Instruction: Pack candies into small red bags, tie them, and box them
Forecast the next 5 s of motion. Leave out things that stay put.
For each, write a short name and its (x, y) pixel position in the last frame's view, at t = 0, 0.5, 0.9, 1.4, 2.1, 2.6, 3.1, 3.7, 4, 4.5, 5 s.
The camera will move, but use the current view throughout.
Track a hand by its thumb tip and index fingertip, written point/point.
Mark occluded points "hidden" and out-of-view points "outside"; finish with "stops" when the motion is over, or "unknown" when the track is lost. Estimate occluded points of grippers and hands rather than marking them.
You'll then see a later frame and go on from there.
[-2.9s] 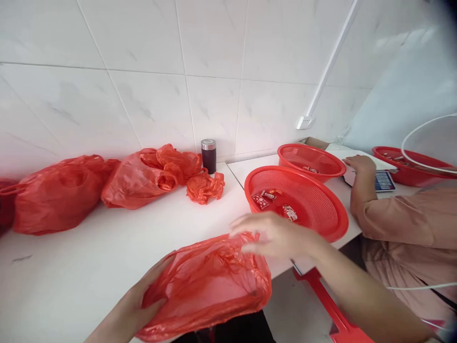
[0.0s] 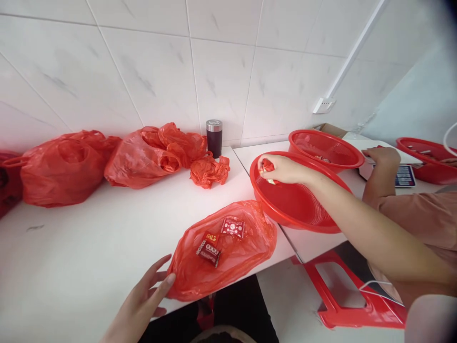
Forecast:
small red plastic bag: (221, 250) (214, 249) (207, 253) (205, 251) (196, 256) (153, 261) (159, 238) (142, 282) (143, 251) (106, 268) (69, 267)
red plastic colander basket: (300, 192) (300, 192) (301, 199) (280, 177) stops
handful of red wrapped candies: (218, 240) (218, 240) (216, 241) (219, 242) (208, 249) hidden hidden hidden hidden hidden hidden
red and white wrapped candies: (267, 170) (202, 251) (202, 248) (201, 253) (216, 242) hidden hidden hidden hidden hidden hidden
left hand: (172, 268)/(171, 256) (165, 261)/(168, 259) (161, 262)/(165, 251) (149, 268)/(155, 267) (124, 266)/(128, 256) (28, 206)/(31, 216) (3, 186)/(26, 178) (165, 207)/(171, 215) (119, 187)/(146, 203) (87, 194)/(110, 211) (29, 185)/(82, 198)
right hand: (261, 179)/(256, 174) (236, 193)/(236, 187) (274, 245)/(257, 221) (247, 232)/(237, 226) (246, 243)/(234, 232) (250, 202)/(241, 206) (236, 166)/(218, 183) (107, 192)/(80, 180) (192, 217)/(193, 208) (181, 234)/(185, 228) (159, 234)/(163, 229)

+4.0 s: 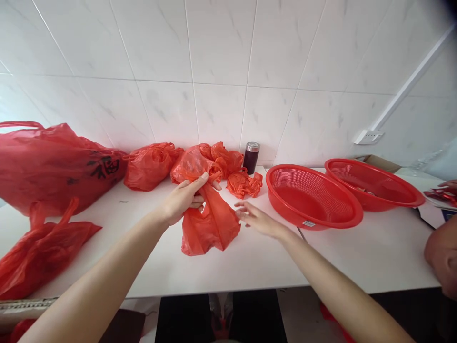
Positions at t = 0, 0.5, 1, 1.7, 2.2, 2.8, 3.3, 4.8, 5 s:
small red plastic bag: (210, 222) (189, 226) (178, 216) (197, 220) (197, 226) (209, 229) (206, 232) (221, 216) (222, 216)
left hand: (210, 176)/(217, 190) (190, 178)/(194, 192) (174, 167)/(185, 180) (185, 173)/(191, 189) (195, 178)/(205, 187) (201, 198)/(210, 195) (197, 213)/(213, 201) (204, 198)/(207, 203) (206, 198)/(208, 203)
right hand: (236, 212)/(234, 207) (222, 226)/(224, 223) (207, 221)/(209, 219) (236, 212)/(237, 212) (215, 213)/(215, 212) (214, 197)/(206, 195) (231, 188)/(227, 189) (235, 193)/(231, 194) (239, 191)/(234, 193)

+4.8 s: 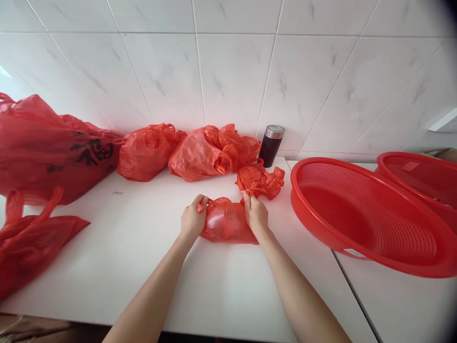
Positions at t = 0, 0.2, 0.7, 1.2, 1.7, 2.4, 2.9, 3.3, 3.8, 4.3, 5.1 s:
small red plastic bag: (227, 221) (227, 219) (229, 218) (230, 226) (227, 226) (227, 227) (226, 228) (224, 220) (224, 217) (184, 229) hidden
left hand: (205, 199)/(210, 205) (208, 198)/(211, 203) (208, 200)/(211, 202) (222, 217)/(218, 195) (218, 210)/(217, 214) (218, 209)/(217, 215) (214, 208)/(216, 215) (199, 198)/(201, 211) (190, 182)/(189, 176) (183, 215)/(181, 209) (83, 236)/(84, 232)
right hand: (246, 194)/(241, 194) (251, 192)/(245, 193) (250, 194)/(246, 199) (239, 210)/(237, 202) (242, 205)/(238, 202) (235, 205)/(234, 200) (243, 200)/(242, 212) (264, 194)/(252, 198) (262, 191)/(251, 201) (263, 192)/(252, 196) (243, 200)/(243, 201)

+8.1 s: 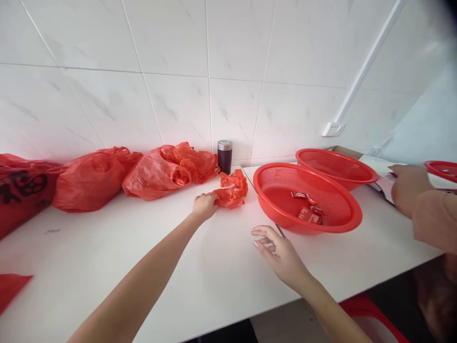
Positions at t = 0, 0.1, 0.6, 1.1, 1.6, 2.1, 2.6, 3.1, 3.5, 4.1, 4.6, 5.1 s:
small red plastic bag: (234, 193) (235, 198) (231, 196) (229, 224) (230, 246) (238, 280) (206, 315) (202, 279) (221, 246) (223, 259) outside (204, 266)
crumpled wad of red bags: (231, 189) (234, 194) (183, 182) (181, 195) stops
handful of red candy packets: (311, 214) (311, 214) (311, 214) (311, 214) (311, 214) (311, 214) (311, 214) (311, 214) (311, 214) (311, 214) (311, 214) (306, 230)
left hand: (221, 205)/(221, 202) (219, 210)/(217, 213) (192, 207)/(187, 196) (214, 227)/(209, 208) (210, 244)/(224, 242) (180, 285)/(180, 288) (157, 272)/(171, 279) (135, 255)/(146, 258) (206, 258)/(208, 252) (179, 254)/(185, 236) (212, 272)/(207, 261) (190, 232)/(192, 200)
right hand: (257, 243)/(254, 234) (250, 236)/(247, 228) (235, 209)/(234, 205) (239, 243)/(236, 243) (274, 245)/(268, 244) (333, 238)/(300, 228) (299, 297)/(282, 291) (231, 300)/(237, 308) (233, 262)/(223, 264) (274, 228)/(264, 227) (302, 216)/(298, 196) (304, 248)/(292, 215)

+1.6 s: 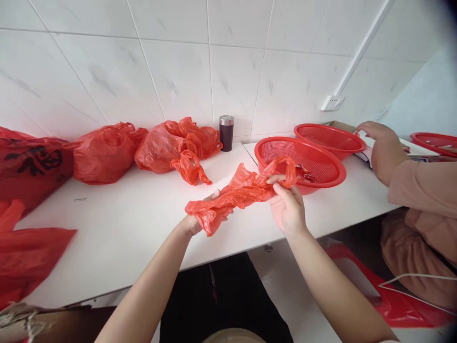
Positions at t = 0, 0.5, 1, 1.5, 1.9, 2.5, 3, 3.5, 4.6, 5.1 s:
small red plastic bag: (239, 193) (248, 210) (228, 225) (218, 220) (231, 197) (232, 210) (238, 257) (219, 211) (237, 212) (240, 211)
handful of red candy packets: (307, 177) (307, 177) (307, 177) (307, 177) (307, 177) (307, 177) (307, 177) (298, 192) (236, 213) (246, 212)
left hand: (223, 194)/(232, 197) (204, 217)/(203, 222) (187, 209)/(197, 215) (164, 204)/(172, 208) (220, 203)/(221, 201) (197, 205)/(200, 194) (225, 215)/(219, 211) (208, 184)/(204, 164) (212, 203)/(220, 181) (208, 202)/(216, 196)
right hand: (275, 185)/(270, 185) (317, 174)/(294, 174) (292, 199)/(281, 197) (241, 230)/(245, 236) (241, 208)/(232, 211) (274, 177)/(265, 180) (296, 178)/(294, 164) (296, 203)/(287, 181) (237, 217)/(241, 210) (280, 180)/(277, 165)

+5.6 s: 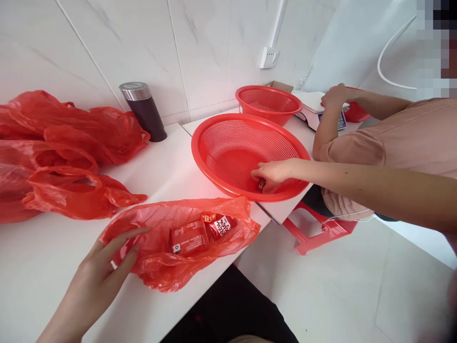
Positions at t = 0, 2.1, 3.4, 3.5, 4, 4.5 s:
small red plastic bag: (182, 240) (127, 273) (31, 321) outside outside outside
handful of red candy packets: (202, 232) (132, 320) outside hidden hidden hidden
left hand: (139, 248)/(143, 230) outside unknown

